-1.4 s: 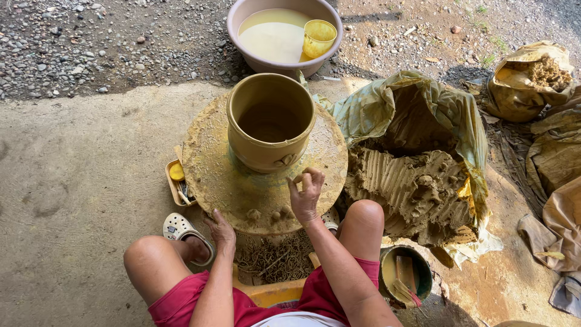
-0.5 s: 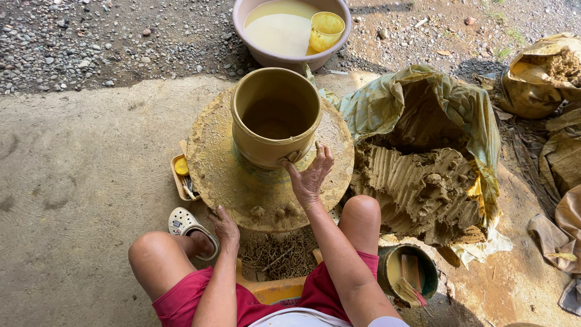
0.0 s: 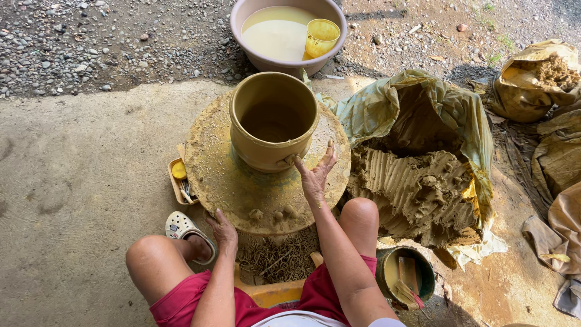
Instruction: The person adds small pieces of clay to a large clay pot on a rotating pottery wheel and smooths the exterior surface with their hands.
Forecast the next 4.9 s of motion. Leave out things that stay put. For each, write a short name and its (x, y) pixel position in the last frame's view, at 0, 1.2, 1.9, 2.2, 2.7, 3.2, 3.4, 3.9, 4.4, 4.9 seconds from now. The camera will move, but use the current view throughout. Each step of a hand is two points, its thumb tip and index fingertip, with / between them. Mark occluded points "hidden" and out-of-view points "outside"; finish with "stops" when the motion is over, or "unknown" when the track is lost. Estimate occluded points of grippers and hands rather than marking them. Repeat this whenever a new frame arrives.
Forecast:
left hand: (217, 211)/(204, 217) (217, 208)/(202, 215) (216, 208)/(202, 215) (217, 207)/(204, 216) (214, 207)/(201, 213) (213, 206)/(201, 214) (212, 206)/(200, 213) (211, 204)/(199, 213) (214, 205)/(199, 210) (213, 206)/(200, 204)
right hand: (292, 159)/(332, 141) (272, 185)/(294, 161) (277, 182)/(294, 161) (288, 174)/(310, 159) (288, 163)/(314, 153) (285, 161)/(309, 151) (284, 160)/(309, 150) (307, 169)/(309, 184) (278, 166)/(316, 147) (282, 167)/(321, 147)

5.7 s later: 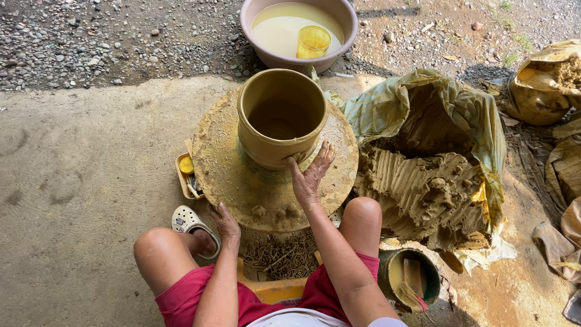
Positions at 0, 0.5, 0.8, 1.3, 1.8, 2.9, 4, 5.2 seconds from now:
left hand: (221, 203)/(208, 211) (220, 203)/(207, 211) (220, 203)/(206, 212) (220, 202)/(205, 207) (219, 202)/(205, 209) (219, 201)/(205, 209) (218, 201)/(204, 206) (264, 215)/(258, 202)
right hand: (286, 158)/(327, 141) (279, 164)/(315, 143) (288, 166)/(329, 145) (280, 177)/(302, 154) (281, 181)/(300, 160) (293, 161)/(324, 146) (291, 161)/(321, 145) (277, 211)/(275, 199)

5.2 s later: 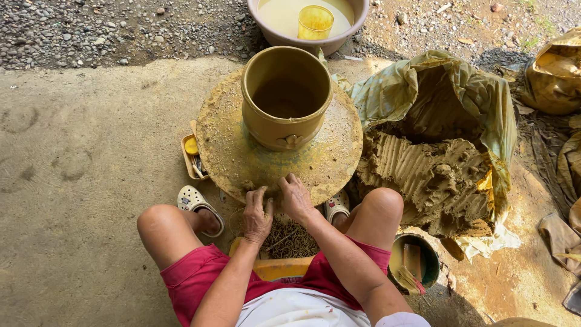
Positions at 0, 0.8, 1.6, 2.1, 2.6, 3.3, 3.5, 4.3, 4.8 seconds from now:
small clay piece: hidden (310, 175) (277, 188) (297, 173) (304, 166) (304, 169) (304, 169) (300, 185) (283, 189)
left hand: (269, 198)/(264, 185) (250, 186)/(246, 175) (265, 190)/(263, 183) (228, 172)/(202, 164) (218, 185)/(212, 190) (222, 179)/(207, 183) (223, 176)/(205, 183) (282, 188)/(278, 187) (286, 194)/(284, 183)
right hand: (282, 195)/(281, 183) (312, 166)/(306, 166) (277, 200)/(277, 187) (301, 176)/(298, 167) (310, 169)/(306, 162) (304, 171)/(302, 166) (302, 171)/(301, 165) (303, 184)/(304, 180) (293, 190)/(290, 186)

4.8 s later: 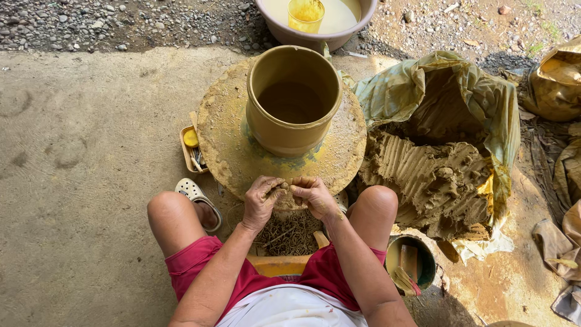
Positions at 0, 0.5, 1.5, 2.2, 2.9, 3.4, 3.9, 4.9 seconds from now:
small clay piece: (283, 186) (257, 175) (268, 184) stops
left hand: (285, 191)/(284, 181) (256, 178)/(255, 169) (269, 188)/(273, 182) (265, 188)/(270, 186) (264, 186)/(266, 187) (272, 195)/(267, 176) (266, 190)/(246, 162) (266, 186)/(265, 172)
right hand: (293, 187)/(289, 184) (283, 178)/(280, 175) (273, 193)/(270, 181) (272, 193)/(270, 179) (270, 194)/(270, 182) (275, 187)/(276, 175) stops

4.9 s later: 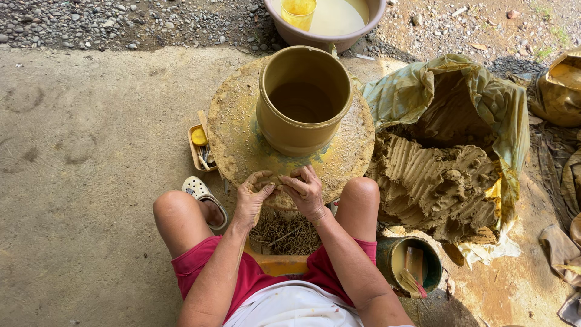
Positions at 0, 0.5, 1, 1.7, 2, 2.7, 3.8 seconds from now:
small clay piece: (275, 181) (272, 167) (286, 150) stops
left hand: (273, 184)/(271, 171) (275, 173)/(270, 163) (289, 154)/(281, 150) (292, 150)/(286, 144) (295, 150)/(281, 142) (282, 158)/(263, 149) (278, 179)/(277, 172)
right hand: (279, 187)/(282, 177) (300, 178)/(305, 164) (322, 165)/(324, 153) (317, 167)/(319, 155) (318, 167)/(319, 155) (293, 182)/(295, 170) (281, 186)/(281, 171)

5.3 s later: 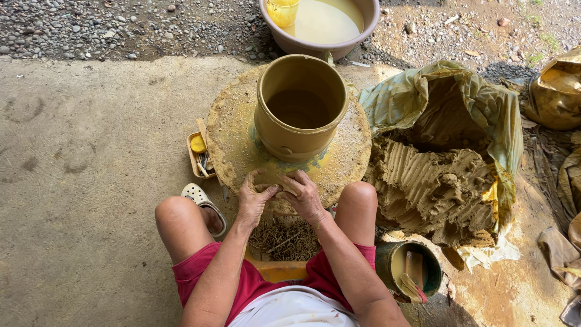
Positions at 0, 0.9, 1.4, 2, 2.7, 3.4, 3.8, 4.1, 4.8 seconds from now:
small clay piece: (280, 187) (276, 188) (279, 186) (279, 185) (276, 187) (287, 184) (302, 167) (306, 157) (306, 156)
left hand: (276, 187)/(266, 171) (273, 187)/(262, 165) (279, 192)/(268, 168) (276, 188)/(257, 161) (273, 187)/(261, 167) (283, 190)/(268, 169) (281, 188)/(266, 167) (281, 192)/(271, 176) (279, 193)/(273, 177)
right hand: (280, 196)/(280, 177) (278, 195)/(278, 182) (283, 193)/(283, 179) (281, 193)/(282, 180) (277, 200)/(280, 182) (288, 184)/(291, 179) (300, 171)/(303, 164) (305, 161)/(307, 153) (302, 155)/(314, 157)

